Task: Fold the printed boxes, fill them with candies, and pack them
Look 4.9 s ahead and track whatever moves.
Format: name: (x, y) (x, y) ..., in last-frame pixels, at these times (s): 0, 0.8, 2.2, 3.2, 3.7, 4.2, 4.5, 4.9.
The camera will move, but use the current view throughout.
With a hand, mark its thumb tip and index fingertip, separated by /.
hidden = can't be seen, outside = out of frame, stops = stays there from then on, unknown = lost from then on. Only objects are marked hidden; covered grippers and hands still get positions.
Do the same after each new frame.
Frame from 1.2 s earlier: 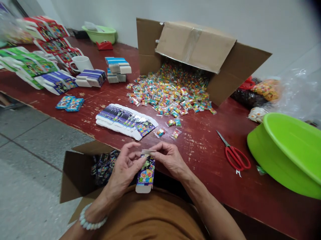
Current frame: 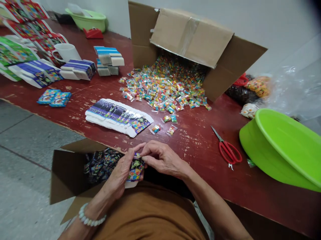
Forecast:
purple printed candy box: (135, 169) (111, 174) (132, 166) (133, 169) (128, 170) (66, 160) hidden hidden
purple printed candy box: (140, 124) (140, 124) (140, 124) (140, 124) (140, 124) (140, 124) (138, 125) (132, 160)
small clear candy packet: (155, 129) (140, 150) hidden hidden hidden hidden hidden hidden
left hand: (137, 148)/(144, 144) (119, 173)/(121, 167) (137, 151)/(141, 150) (130, 143)/(143, 145) (131, 146)/(143, 145) (55, 149)/(50, 137) (75, 146)/(73, 139) (134, 160)/(148, 159)
right hand: (144, 156)/(143, 161) (141, 142)/(144, 139) (139, 157)/(138, 150) (136, 158)/(139, 158) (130, 165)/(133, 164) (143, 122)/(150, 114) (142, 122)/(150, 118) (142, 136)/(144, 135)

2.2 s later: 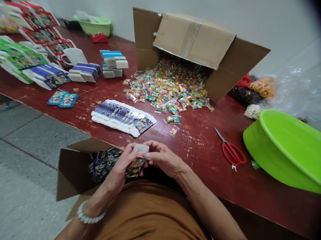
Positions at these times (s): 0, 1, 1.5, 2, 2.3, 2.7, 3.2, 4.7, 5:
purple printed candy box: (136, 165) (137, 167) (132, 169) (74, 157) hidden hidden hidden hidden hidden
purple printed candy box: (143, 124) (143, 124) (143, 124) (143, 124) (141, 125) (136, 157) (139, 154) (140, 161) (140, 161)
left hand: (141, 150)/(144, 149) (134, 142)/(146, 144) (134, 145)/(146, 144) (64, 147)/(59, 136) (83, 144)/(80, 138) (138, 158)/(151, 158) (150, 153)/(149, 154) (140, 144)/(150, 157) (141, 145)/(149, 159)
right hand: (142, 156)/(141, 149) (140, 157)/(142, 157) (135, 163)/(137, 162) (146, 123)/(153, 115) (146, 123)/(153, 119) (146, 135)/(148, 134) (146, 146)/(147, 146) (144, 147)/(143, 147) (144, 144)/(144, 147)

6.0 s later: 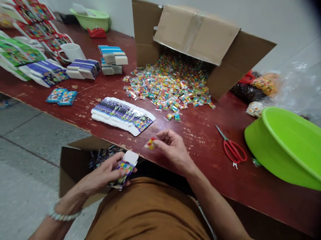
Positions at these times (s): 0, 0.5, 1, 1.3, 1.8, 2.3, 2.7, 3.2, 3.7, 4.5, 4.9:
purple printed candy box: (123, 173) (136, 164) (135, 168) (137, 167) (122, 165) hidden hidden hidden hidden hidden hidden
purple printed candy box: (143, 123) (143, 123) (143, 123) (143, 123) (143, 123) (141, 125) (139, 156) (141, 155) (147, 156) (141, 161) (141, 159)
left hand: (131, 170)/(131, 166) (143, 159)/(143, 151) (140, 148)/(144, 146) (131, 143)/(145, 142) (123, 147)/(126, 141) (94, 141)/(85, 133) (137, 152)/(153, 153) (152, 153)/(150, 152) (148, 153)/(141, 140) (142, 144)/(149, 153) (142, 146)/(150, 148)
right hand: (153, 141)/(157, 137) (141, 154)/(141, 159) (142, 159)/(141, 160) (140, 153)/(142, 156) (138, 147)/(139, 143) (146, 121)/(153, 117) (149, 134)/(152, 133) (147, 147)/(147, 144) (149, 143)/(150, 139) (146, 145)/(149, 147) (147, 144)/(147, 145)

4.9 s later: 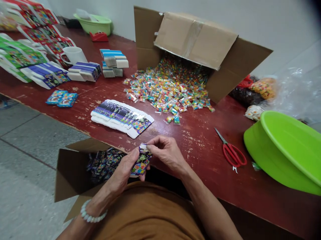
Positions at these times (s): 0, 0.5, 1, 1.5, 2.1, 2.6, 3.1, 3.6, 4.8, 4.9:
purple printed candy box: (141, 162) (140, 173) (117, 179) (139, 171) (133, 171) (132, 173) hidden hidden hidden hidden
purple printed candy box: (141, 123) (141, 123) (141, 123) (141, 123) (141, 123) (141, 123) (141, 123) (142, 129) (145, 156) (145, 157)
left hand: (141, 148)/(150, 150) (144, 162)/(145, 159) (124, 176)/(126, 171) (147, 170)/(149, 161) (138, 147)/(143, 151) (130, 145)/(145, 146) unknown
right hand: (147, 146)/(147, 148) (168, 122)/(169, 119) (177, 123)/(177, 124) (147, 154)/(143, 153) (141, 159)/(142, 160) (139, 160)/(140, 162) (144, 126)/(150, 118) (152, 119)/(156, 121) (151, 144)/(153, 139) (149, 145)/(153, 139)

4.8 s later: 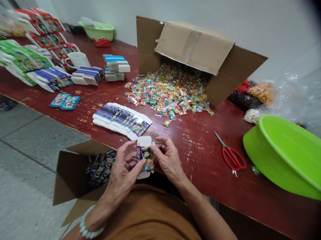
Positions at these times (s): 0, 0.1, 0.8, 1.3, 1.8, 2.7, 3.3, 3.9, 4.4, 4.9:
purple printed candy box: (145, 159) (145, 159) (147, 177) (142, 171) (142, 173) (113, 199) (135, 171) (135, 172) (136, 172) (124, 173)
left hand: (147, 158)/(136, 143) (146, 160)/(138, 144) (146, 155)/(155, 157) (140, 151)/(152, 171) (142, 152)/(150, 169) (115, 201)/(121, 190) (139, 178)/(144, 161) (139, 158)/(144, 162) (132, 150)/(149, 155) (123, 153)/(130, 151)
right hand: (151, 146)/(154, 141) (150, 148)/(154, 142) (155, 159)/(157, 160) (148, 154)/(149, 157) (149, 157)/(149, 160) (167, 131)/(162, 129) (139, 160)/(140, 162) (140, 163)/(139, 156) (141, 158)/(139, 159) (137, 155)/(135, 152)

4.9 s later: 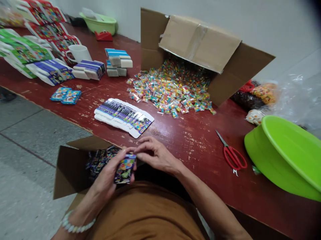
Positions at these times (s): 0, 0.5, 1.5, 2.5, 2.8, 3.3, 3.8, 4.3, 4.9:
purple printed candy box: (142, 124) (142, 125) (143, 160) (140, 153) (149, 154) (150, 163) (144, 167) (144, 163) (141, 177)
left hand: (125, 149)/(132, 147) (111, 145)/(105, 136) (153, 157)/(151, 154) (154, 160)/(150, 158) (153, 156)/(146, 145) (150, 153)/(147, 148) (146, 147)/(150, 146) (145, 147)/(153, 148) (141, 166)/(140, 164)
right hand: (139, 151)/(137, 148) (148, 122)/(153, 119) (148, 152)/(150, 137) (149, 155)/(149, 142) (155, 146)/(154, 147) (153, 148)/(153, 149) (150, 149)/(150, 151) (149, 148)/(151, 150) (172, 113)/(173, 114)

